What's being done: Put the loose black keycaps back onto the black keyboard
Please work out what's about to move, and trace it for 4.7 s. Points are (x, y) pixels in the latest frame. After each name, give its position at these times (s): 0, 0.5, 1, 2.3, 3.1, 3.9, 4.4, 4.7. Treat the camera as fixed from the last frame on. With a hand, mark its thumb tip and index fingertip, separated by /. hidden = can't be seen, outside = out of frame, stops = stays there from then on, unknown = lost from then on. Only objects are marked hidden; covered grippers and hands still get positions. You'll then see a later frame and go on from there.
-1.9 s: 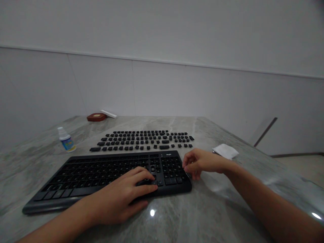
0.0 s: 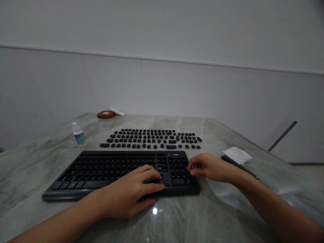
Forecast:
right hand: (193, 174)/(189, 174) (194, 178)/(190, 175) (194, 185)/(192, 176) (194, 185)/(192, 177) (202, 188)/(196, 183) (195, 172)/(190, 169) (188, 173)/(190, 171) (188, 171)/(194, 172)

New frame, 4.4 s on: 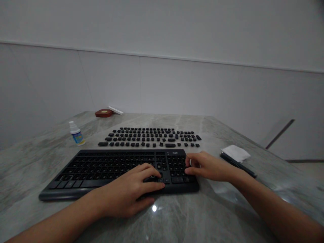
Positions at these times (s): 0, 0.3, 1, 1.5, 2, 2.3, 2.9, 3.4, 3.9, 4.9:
right hand: (187, 171)/(189, 170) (187, 169)/(193, 170) (183, 173)/(201, 184) (186, 173)/(199, 183) (185, 173)/(201, 184) (185, 173)/(201, 184) (188, 172)/(200, 180) (187, 172)/(199, 181) (188, 171)/(200, 180) (186, 174)/(200, 184)

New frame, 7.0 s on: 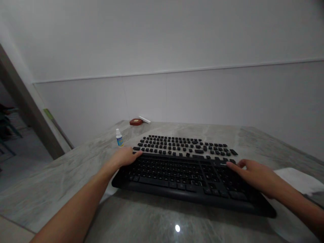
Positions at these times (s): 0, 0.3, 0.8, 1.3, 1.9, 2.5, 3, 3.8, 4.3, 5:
black keyboard: (183, 177) (193, 184) (193, 182) (193, 182) (193, 182) (193, 182) (191, 184) (202, 182) (207, 180) (207, 180)
wide black keycap: (136, 148) (136, 148) (136, 148) (136, 148) (137, 148) (147, 148) (150, 149) (156, 143) (156, 159) (153, 166)
left hand: (144, 152)/(135, 158) (150, 155)/(141, 160) (138, 146)/(133, 153) (133, 147)/(136, 144) (135, 151)/(138, 149) (147, 151)/(150, 145) (151, 152)/(151, 149) (158, 147)/(159, 141) (151, 162)/(158, 152) (151, 166)/(159, 166)
right hand: (228, 162)/(236, 172) (240, 166)/(249, 181) (236, 163)/(244, 164) (214, 173)/(215, 180) (213, 174)/(214, 181) (208, 184)/(207, 176) (214, 226)/(196, 169) (224, 216)/(204, 170) (155, 167)/(154, 170) (156, 170)/(156, 176)

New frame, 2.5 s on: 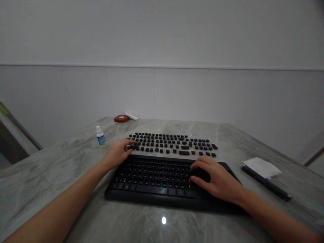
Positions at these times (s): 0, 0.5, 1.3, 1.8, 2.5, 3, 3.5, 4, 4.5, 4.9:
black keyboard: (178, 179) (176, 180) (186, 178) (191, 175) stops
wide black keycap: (133, 147) (135, 148) (141, 141) (141, 158) (138, 166) (140, 167) (135, 175) stops
left hand: (132, 149)/(135, 143) (136, 151)/(136, 147) (144, 146)/(145, 138) (136, 162)/(143, 150) (135, 166)/(144, 165) (136, 168)/(138, 162) (129, 179)/(129, 178) (128, 179)/(129, 177) (126, 180)/(127, 178) (129, 175)/(127, 177)
right hand: (192, 179)/(191, 171) (197, 219)/(182, 165) (206, 207)/(188, 165) (140, 167)/(139, 170) (141, 170)/(141, 176) (141, 173)/(139, 170) (145, 171)/(138, 172) (146, 173)/(136, 174) (145, 174)/(136, 175) (143, 180)/(133, 178)

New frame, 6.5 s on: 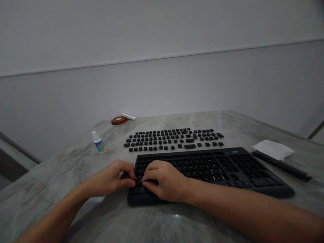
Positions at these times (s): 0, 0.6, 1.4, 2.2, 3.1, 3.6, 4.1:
left hand: (136, 183)/(132, 185) (136, 184)/(132, 185) (134, 182)/(135, 182) (135, 184)/(131, 184) (138, 183)/(129, 179) (140, 175)/(135, 169) (123, 149)/(124, 145)
right hand: (144, 185)/(141, 184) (147, 189)/(144, 188) (145, 182)/(145, 185) (145, 189)/(145, 189) (147, 190)/(147, 191) (182, 155)/(174, 149) (226, 146)/(219, 146)

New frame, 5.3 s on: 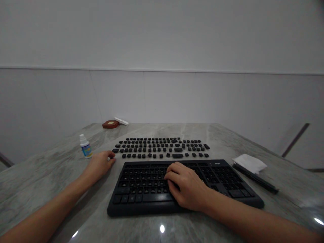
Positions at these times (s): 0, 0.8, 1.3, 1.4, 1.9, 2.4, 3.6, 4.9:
small black keycap: (112, 157) (120, 164) (131, 167) (132, 175) (132, 189) stops
left hand: (114, 159)/(115, 159) (119, 164)/(124, 166) (129, 169)/(132, 169) (133, 177)/(132, 178) (132, 192)/(132, 192) (132, 186)/(133, 188) (131, 192)/(132, 191) (130, 192)/(128, 192)
right hand: (171, 181)/(164, 182) (170, 182)/(164, 183) (158, 175)/(158, 175) (159, 174)/(157, 175) (153, 185)/(149, 185) (148, 201)/(138, 197) (151, 198)/(135, 191) (150, 199)/(133, 192)

